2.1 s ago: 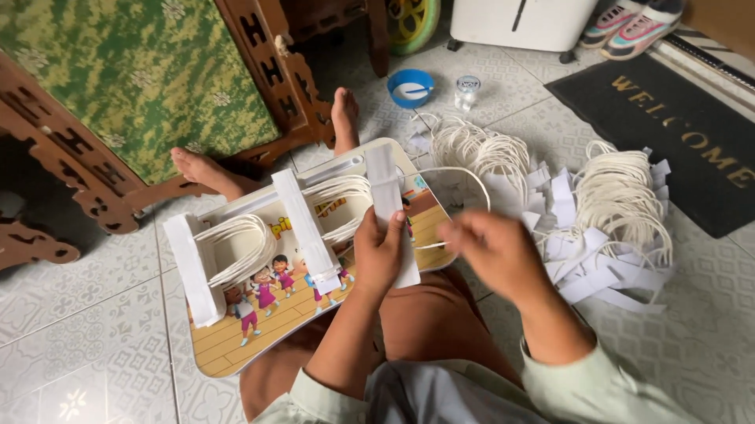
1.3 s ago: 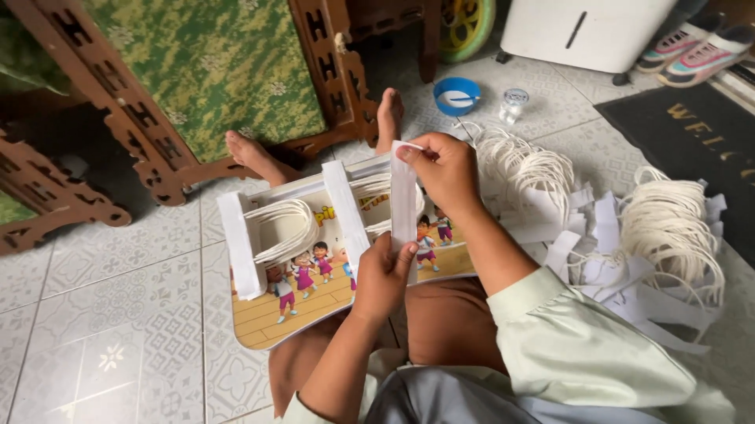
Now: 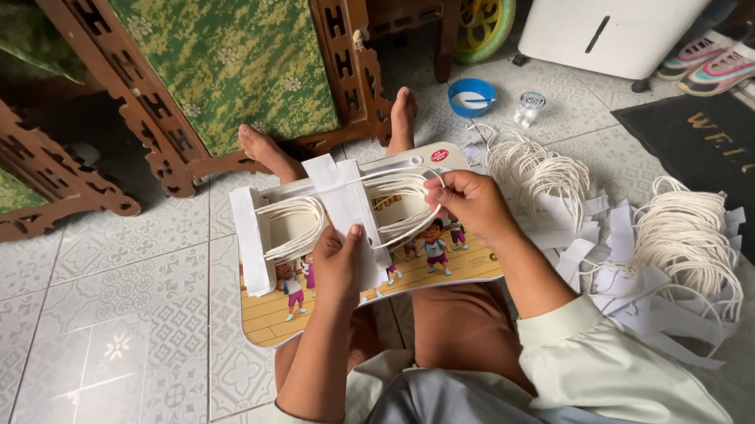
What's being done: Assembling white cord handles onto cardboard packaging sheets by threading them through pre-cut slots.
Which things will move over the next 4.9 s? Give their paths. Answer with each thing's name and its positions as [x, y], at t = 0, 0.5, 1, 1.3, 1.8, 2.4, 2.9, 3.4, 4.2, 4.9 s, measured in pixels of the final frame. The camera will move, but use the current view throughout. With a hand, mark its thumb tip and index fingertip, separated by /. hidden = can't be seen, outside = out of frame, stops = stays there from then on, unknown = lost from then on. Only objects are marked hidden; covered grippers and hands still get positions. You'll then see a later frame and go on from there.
white cord handle with paper strip: [347, 219] [361, 211] stops
white cord handle with paper strip: hidden hidden hidden hidden hidden hidden hidden hidden [573, 221] [589, 193]
left hand: [354, 226]/[354, 229] [364, 216]/[342, 203] [367, 218]/[349, 210] [365, 218]/[346, 206] [366, 219]/[346, 205] [355, 215]/[335, 195] [566, 262]/[560, 258] [552, 249]/[537, 239] [572, 229]/[539, 226] [596, 189]/[596, 202]
right hand: [433, 191]/[429, 181] [432, 181]/[438, 166] [429, 185]/[431, 176] [427, 188]/[430, 179] [424, 189]/[430, 178] [438, 186]/[444, 177] [588, 231]/[586, 228] [599, 215]/[599, 210] [623, 216]/[624, 211] [642, 219]/[635, 213]

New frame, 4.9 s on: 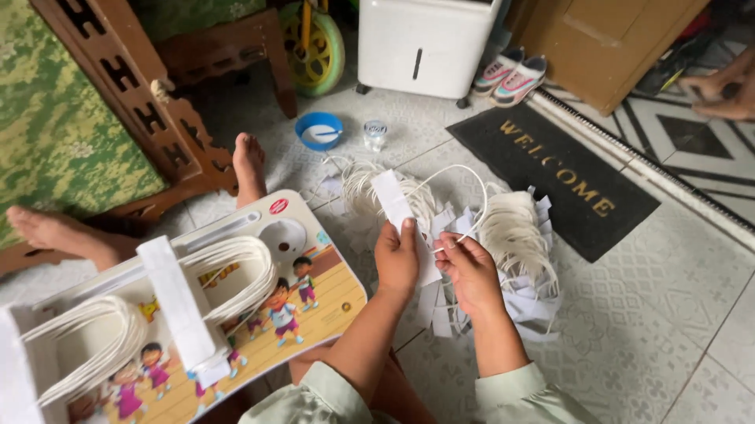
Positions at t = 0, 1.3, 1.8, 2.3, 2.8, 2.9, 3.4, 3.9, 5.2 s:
white cord handle with paper strip: [405, 224] [89, 389] [95, 380] [95, 373] [92, 389] [91, 391] [90, 398] [106, 420] outside
left hand: [407, 219]/[413, 229] [87, 376]/[107, 394] [76, 374]/[99, 398] [82, 367]/[99, 382] [77, 384]/[94, 399] [75, 388]/[91, 404] [72, 395]/[87, 410] [72, 390]/[90, 395] [54, 394]/[77, 419]
right hand: [446, 240]/[443, 234] [193, 353]/[190, 345] [213, 321]/[210, 314] [245, 310]/[227, 320] [245, 299]/[227, 303] [247, 290]/[224, 312] [230, 277]/[212, 300] [206, 296]/[199, 305] [173, 327]/[178, 325]

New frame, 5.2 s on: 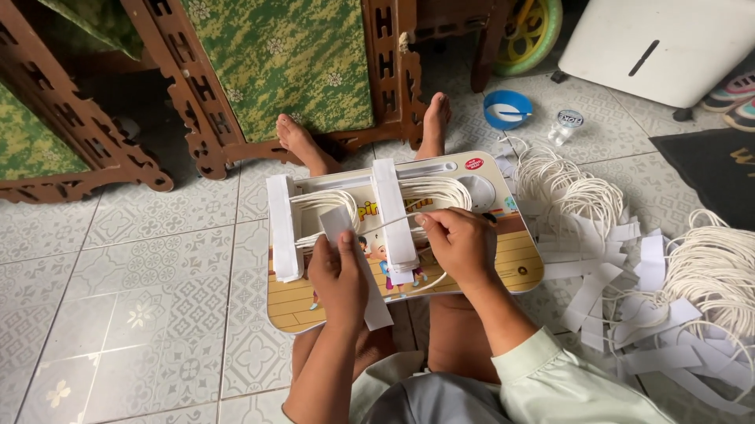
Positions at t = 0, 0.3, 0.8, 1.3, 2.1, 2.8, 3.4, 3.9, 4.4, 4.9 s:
white cord handle with paper strip: [356, 266] [344, 264] [350, 266] [364, 274] [332, 240] [278, 217] [278, 215] [285, 220] stops
left hand: [345, 233]/[349, 256] [319, 232]/[327, 250] [323, 234]/[331, 243] [358, 233]/[359, 255] [335, 273]/[330, 289] [277, 241]/[268, 238] [280, 236]/[259, 241] [295, 224]/[259, 220] [294, 231]/[267, 219] [298, 230]/[267, 218]
right hand: [420, 218]/[422, 218] [428, 225]/[427, 223] [450, 222]/[426, 242] [436, 221]/[446, 193] [327, 179]/[334, 184] [280, 174]/[277, 171] [285, 178]/[283, 171] [287, 187]/[288, 172] [294, 186]/[294, 173] [325, 200]/[329, 199]

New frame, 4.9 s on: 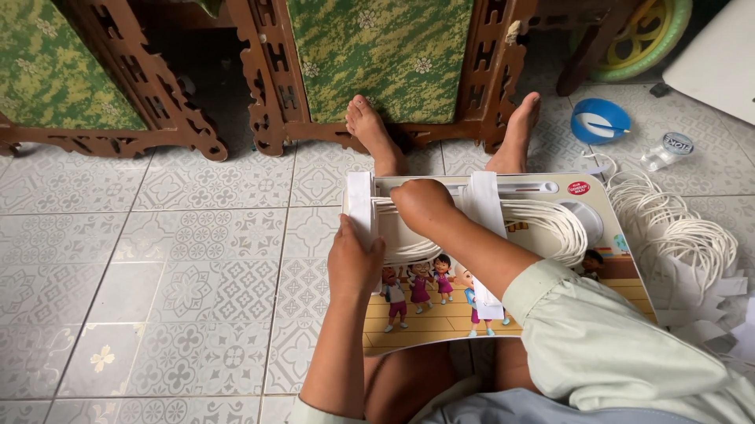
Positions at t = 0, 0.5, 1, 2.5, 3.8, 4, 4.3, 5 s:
white cord handle with paper strip: [362, 220] [363, 218] [362, 218] hidden hidden [362, 246] stops
white cord handle with paper strip: hidden hidden hidden hidden outside [743, 324] [708, 318] [674, 307]
left hand: [379, 240]/[343, 219] [379, 241]/[343, 212] [376, 242]/[344, 216] [658, 355]/[633, 318] outside outside/[753, 319] [711, 300]/[699, 301] [714, 295]/[683, 297]
right hand: [405, 206]/[409, 205] [394, 209]/[403, 206] [392, 208]/[397, 204] [723, 330]/[714, 323] outside outside outside outside

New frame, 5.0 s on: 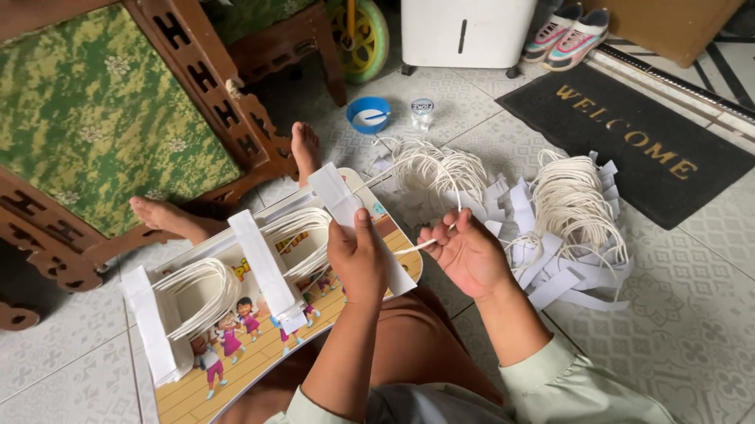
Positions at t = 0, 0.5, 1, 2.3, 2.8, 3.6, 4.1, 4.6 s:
white cord handle with paper strip: [361, 228] [306, 253] [285, 279] [266, 306] [244, 312] [281, 309] [298, 263] [307, 263]
left hand: [363, 209]/[362, 219] [303, 238]/[307, 246] [281, 252]/[285, 260] [245, 269]/[251, 274] [222, 273]/[229, 273] [285, 274]/[284, 281] [317, 297]/[310, 310] [322, 304]/[307, 316]
right hand: [469, 212]/[449, 219] [419, 212]/[412, 235] [364, 217]/[353, 201] [330, 220]/[320, 239] [306, 253]/[308, 247] [258, 253]/[262, 254] [283, 209]/[290, 215] [300, 206]/[301, 218]

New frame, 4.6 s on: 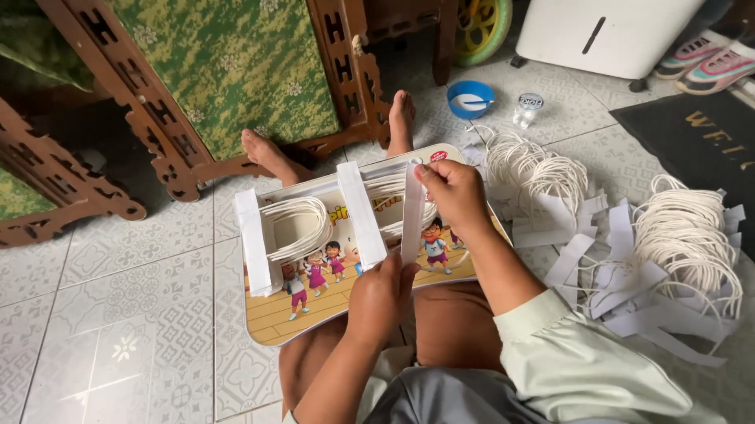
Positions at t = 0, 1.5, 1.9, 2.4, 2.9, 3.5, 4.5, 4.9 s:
white cord handle with paper strip: [412, 224] [398, 285] [373, 276] [354, 272] [360, 236] [367, 215] [363, 215] [360, 215]
left hand: [417, 266]/[398, 273] [406, 279]/[392, 294] [380, 266]/[368, 289] [357, 261]/[355, 283] [352, 220]/[355, 238] [357, 190]/[341, 183] [346, 204]/[343, 194] [347, 205]/[338, 193]
right hand: [420, 168]/[417, 180] [420, 234]/[414, 236] [420, 229]/[416, 229] [423, 237]/[416, 233] [403, 277]/[398, 269] [387, 244]/[390, 231] [385, 251]/[379, 239] [382, 251]/[378, 240]

